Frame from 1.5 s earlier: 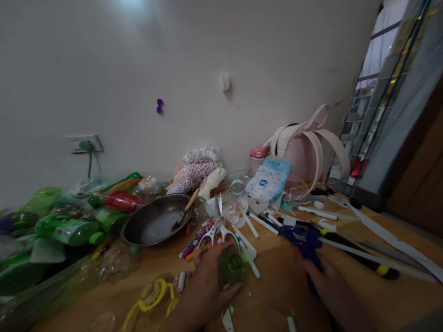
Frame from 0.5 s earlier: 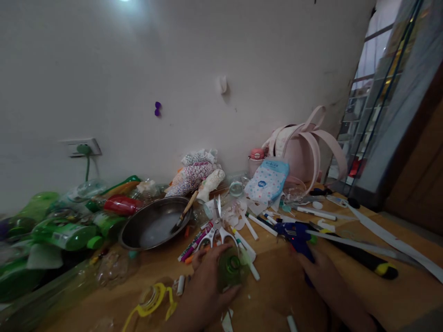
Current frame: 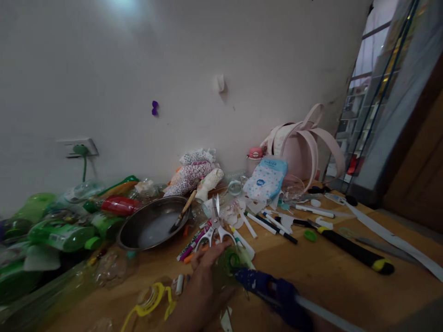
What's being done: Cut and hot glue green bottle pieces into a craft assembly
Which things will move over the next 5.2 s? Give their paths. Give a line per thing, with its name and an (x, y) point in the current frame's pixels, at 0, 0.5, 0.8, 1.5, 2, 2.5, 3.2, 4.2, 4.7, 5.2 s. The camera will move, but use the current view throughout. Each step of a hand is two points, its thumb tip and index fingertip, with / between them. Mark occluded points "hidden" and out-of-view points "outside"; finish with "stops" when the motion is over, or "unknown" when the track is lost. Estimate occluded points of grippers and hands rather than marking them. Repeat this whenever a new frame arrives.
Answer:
blue hot glue gun: (283, 258) (264, 290) (262, 289) (261, 275) (262, 272) (265, 271) (270, 274) hidden (273, 267) (270, 275)
green cut bottle top assembly: (230, 267) (234, 270) (235, 270) (235, 274) (236, 273) (234, 273) (230, 268) (229, 265) (224, 257) (225, 257)
left hand: (226, 282)/(226, 247) (229, 283)/(233, 255) (227, 283)/(233, 253) (229, 287)/(235, 254) (230, 286)/(230, 253) (229, 288)/(231, 253) (227, 281)/(225, 250) (229, 278)/(220, 247) (225, 267)/(214, 241) (226, 268)/(215, 241)

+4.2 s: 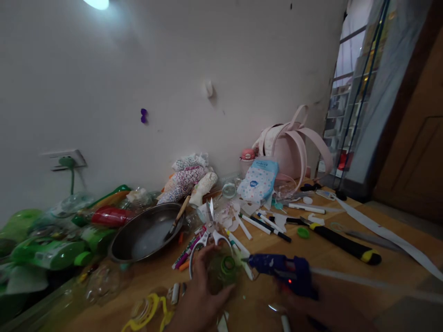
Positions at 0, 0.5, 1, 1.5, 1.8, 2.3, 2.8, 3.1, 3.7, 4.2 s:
blue hot glue gun: hidden (268, 266) (266, 275) stops
green cut bottle top assembly: (224, 268) (219, 260) (220, 260) stops
left hand: (224, 281)/(215, 250) (220, 270)/(208, 246) (221, 271)/(209, 245) (221, 272)/(209, 246) (222, 270)/(209, 246) (224, 273)/(212, 247) stops

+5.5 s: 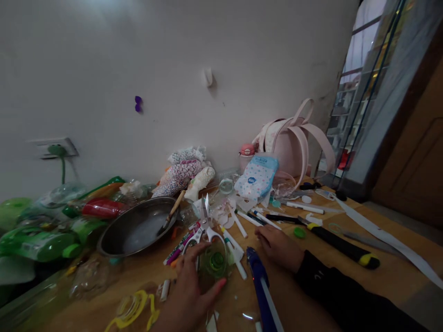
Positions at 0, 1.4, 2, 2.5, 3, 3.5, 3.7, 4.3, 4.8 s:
right hand: (261, 236)/(254, 236) (259, 232)/(260, 236) (258, 232)/(261, 235) (262, 226)/(263, 228) (258, 232)/(259, 236) (268, 237)/(261, 241) (267, 233)/(263, 238) (261, 236)/(261, 238) (258, 234)/(261, 238)

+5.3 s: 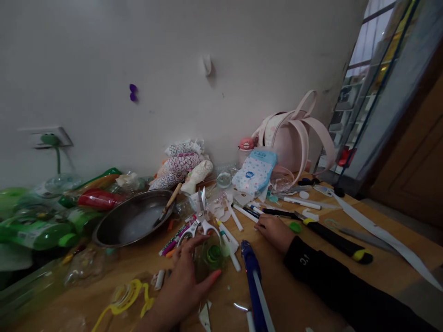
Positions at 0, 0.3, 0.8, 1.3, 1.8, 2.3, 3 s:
right hand: (252, 227)/(256, 230) (250, 219)/(252, 221) (253, 227)/(254, 227) (253, 225)/(255, 227) (256, 217)/(257, 225) (254, 226)/(253, 231) (257, 218)/(258, 223)

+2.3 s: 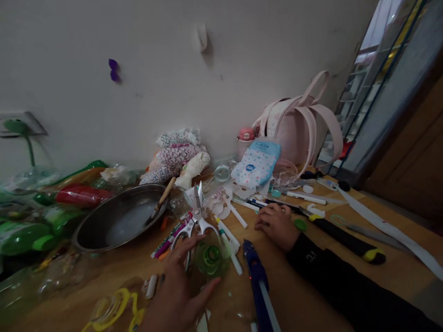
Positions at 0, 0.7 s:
right hand: (256, 224)/(255, 229) (259, 216)/(260, 221)

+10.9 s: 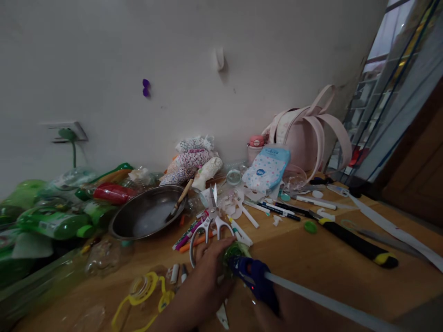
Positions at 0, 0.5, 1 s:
blue hot glue gun: hidden (254, 276) (289, 251)
green cut bottle top assembly: (234, 257) (234, 259) (221, 248)
left hand: (223, 278)/(232, 241) (223, 278)/(236, 246) (223, 262)/(217, 233)

